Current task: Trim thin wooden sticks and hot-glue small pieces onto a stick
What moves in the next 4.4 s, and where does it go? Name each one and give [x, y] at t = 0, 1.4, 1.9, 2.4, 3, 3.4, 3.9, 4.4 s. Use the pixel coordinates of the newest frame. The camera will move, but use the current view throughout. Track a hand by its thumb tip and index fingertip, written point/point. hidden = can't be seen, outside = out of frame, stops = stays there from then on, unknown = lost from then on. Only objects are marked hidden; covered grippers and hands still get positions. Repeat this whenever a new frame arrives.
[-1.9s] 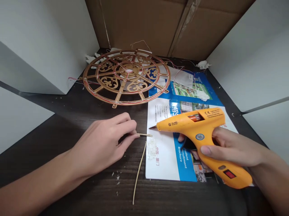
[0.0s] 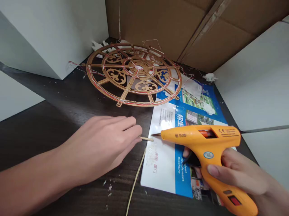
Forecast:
orange hot glue gun: [208, 143] [207, 147] [209, 147] [210, 147] [210, 148] [211, 148] [212, 149] [213, 155]
short thin wooden stick: [143, 138] [143, 139] [144, 139] [144, 140] [144, 142] [141, 145] [144, 145] [144, 141]
left hand: [136, 137]/[132, 141] [136, 137]/[133, 142] [133, 136]/[133, 143] [139, 137]/[136, 141] [137, 140]/[136, 146] [136, 146]/[134, 149] [135, 143]/[133, 149] [136, 140]/[135, 145]
right hand: [203, 168]/[182, 155] [200, 171]/[198, 179] [205, 171]/[201, 176] unknown

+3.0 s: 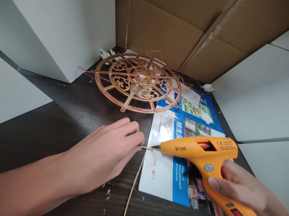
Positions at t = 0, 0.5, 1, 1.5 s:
orange hot glue gun: [207, 156] [208, 157] [209, 158] [210, 164]
right hand: [203, 181]/[201, 186] [202, 180]/[202, 186] [206, 184]/[203, 187] [204, 188]/[211, 199]

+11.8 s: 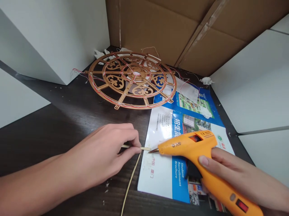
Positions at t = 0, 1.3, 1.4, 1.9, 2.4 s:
short thin wooden stick: [136, 148] [138, 150] [138, 150] [141, 151] [145, 153]
left hand: [134, 148]/[136, 154] [134, 149]/[137, 156] [134, 148]/[135, 155] [133, 149]/[138, 158] [125, 153]/[135, 161]
right hand: [194, 159]/[207, 174] [194, 156]/[204, 169] stops

